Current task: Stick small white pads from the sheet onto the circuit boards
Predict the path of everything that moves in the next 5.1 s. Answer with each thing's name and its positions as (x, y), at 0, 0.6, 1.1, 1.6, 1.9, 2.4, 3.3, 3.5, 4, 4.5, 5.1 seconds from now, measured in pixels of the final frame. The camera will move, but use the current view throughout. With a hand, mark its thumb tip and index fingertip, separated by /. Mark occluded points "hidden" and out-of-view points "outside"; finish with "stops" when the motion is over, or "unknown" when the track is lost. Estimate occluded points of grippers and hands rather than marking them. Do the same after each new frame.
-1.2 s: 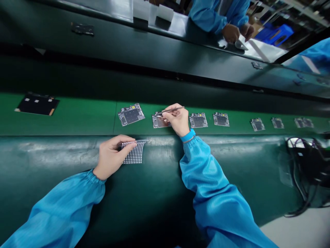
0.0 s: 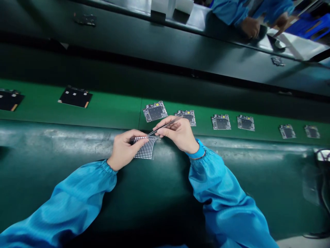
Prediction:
sheet of small white pads: (145, 147) (145, 148) (145, 148) (145, 148) (144, 148) (144, 148) (144, 148) (141, 149) (112, 161) (106, 162) (95, 161)
metal tweezers: (165, 125) (175, 114) (174, 104) (178, 106) (180, 107) (186, 108) (177, 118) (143, 98) (131, 100) (112, 100) (89, 97)
circuit board with black back: (75, 96) (75, 96) (75, 96) (75, 96) (75, 96) (75, 96) (75, 96) (75, 96) (114, 101) (154, 109) (154, 109)
circuit board with black back: (9, 100) (9, 100) (9, 100) (9, 100) (9, 100) (9, 100) (9, 100) (9, 100) (9, 100) (9, 100) (62, 104)
left hand: (147, 139)/(146, 137) (147, 139)/(146, 137) (147, 139)/(146, 136) (147, 139)/(146, 137) (146, 139)/(145, 137) (147, 139)/(146, 136) (146, 139)/(145, 136) (141, 141)/(141, 139) (109, 154)/(108, 150) (103, 157)/(102, 155) (92, 155)/(93, 152)
right hand: (156, 130)/(157, 128) (163, 115)/(166, 114) (164, 103)/(170, 103) (169, 108)/(173, 106) (171, 108)/(174, 107) (177, 108)/(180, 107) (178, 104)/(173, 102) (134, 110)/(137, 103) (123, 112)/(125, 104) (102, 114)/(104, 104) (84, 110)/(85, 101)

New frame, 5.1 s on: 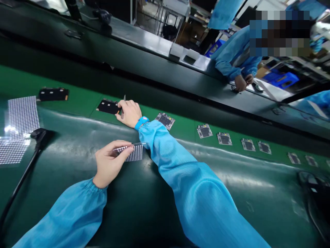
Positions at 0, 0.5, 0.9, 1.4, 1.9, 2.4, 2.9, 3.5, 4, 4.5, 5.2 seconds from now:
sheet of small white pads: (133, 152) (136, 153) (154, 152) (167, 150) stops
metal tweezers: (124, 105) (139, 98) (189, 126) (189, 132) (189, 133) (196, 120) (195, 116) (198, 120) (191, 131) (188, 132) (188, 131)
circuit board with black back: (109, 107) (140, 116) stops
left hand: (132, 147)/(131, 145) (136, 148)/(133, 146) (156, 144)/(154, 143) (170, 143)/(169, 142) stops
right hand: (117, 114)/(119, 107) (132, 101)/(130, 94) (182, 126)/(178, 124) (179, 136)/(180, 135) (178, 137)/(178, 137) (186, 120)/(187, 121) (186, 118)/(189, 118) (189, 120)/(191, 120) (182, 135)/(183, 134) (178, 136)/(179, 135) (177, 136)/(179, 135)

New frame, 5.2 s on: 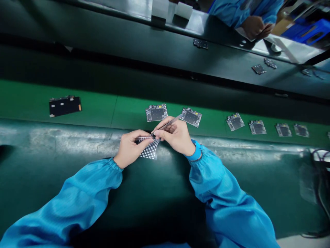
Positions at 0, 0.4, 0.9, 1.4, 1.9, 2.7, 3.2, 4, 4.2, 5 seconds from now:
sheet of small white pads: (148, 148) (148, 148) (149, 148) (149, 148) (149, 148) (148, 150) (115, 161) (134, 150) stops
metal tweezers: (167, 124) (173, 105) (173, 101) (178, 103) (182, 104) (161, 108) (129, 95) (147, 124) (148, 127) (148, 127)
circuit board with black back: (65, 106) (65, 106) (65, 106) (65, 106) (65, 106) (65, 106) (102, 109) (140, 115) stops
left hand: (152, 139)/(151, 138) (152, 139)/(151, 137) (151, 139)/(151, 137) (151, 139)/(151, 138) (151, 140)/(151, 138) (150, 142)/(149, 140) (116, 151)/(115, 148) (137, 141)/(136, 139) stops
right hand: (152, 133)/(157, 130) (160, 108)/(165, 108) (162, 104)/(165, 104) (166, 106)/(170, 106) (171, 106)/(174, 106) (154, 102)/(151, 101) (120, 110)/(119, 95) (135, 133)/(141, 127) (134, 136)/(139, 132) (132, 135)/(138, 133)

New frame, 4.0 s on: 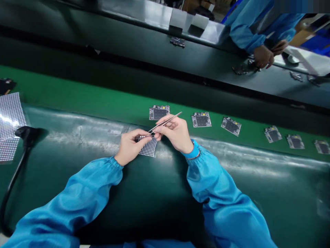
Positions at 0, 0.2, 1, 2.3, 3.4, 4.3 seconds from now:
metal tweezers: (165, 122) (165, 125) (165, 125) (192, 108) (201, 110) (213, 109)
right hand: (154, 129)/(158, 124) (153, 131)/(156, 129) (151, 130)/(155, 130) (182, 108)/(185, 108) (190, 111)/(194, 111) (207, 104)/(203, 106)

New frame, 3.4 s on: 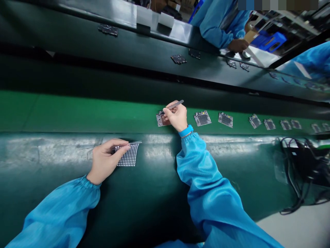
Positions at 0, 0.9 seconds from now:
metal tweezers: (173, 106) (184, 104)
right hand: (163, 109)/(167, 108) (177, 100)/(175, 102)

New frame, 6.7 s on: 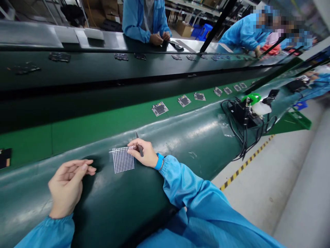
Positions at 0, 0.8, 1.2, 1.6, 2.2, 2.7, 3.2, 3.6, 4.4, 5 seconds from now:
sheet of small white pads: (123, 159) (123, 160) (123, 159) (123, 159) (119, 166) (117, 174) (112, 177) (112, 177) (108, 175) (108, 176)
metal tweezers: (139, 144) (139, 144) (139, 144) (139, 145) (135, 149) (131, 155) (131, 154) (132, 154) (137, 142) (140, 144)
left hand: (89, 165)/(83, 163) (88, 164)/(82, 166) (89, 165)/(83, 167) (94, 167)/(90, 159) (105, 173)/(97, 154) (109, 172)/(106, 165) (107, 170)/(107, 166) (106, 169)/(107, 166) (101, 168)/(101, 163) (101, 168)/(101, 164)
right hand: (127, 152)/(128, 147) (128, 152)/(128, 147) (127, 152)/(128, 147) (127, 152)/(128, 147) (125, 158)/(124, 153) (120, 165)/(119, 159) (120, 165)/(120, 158) (120, 166)/(120, 159) (135, 144)/(129, 137) (132, 143)/(130, 142)

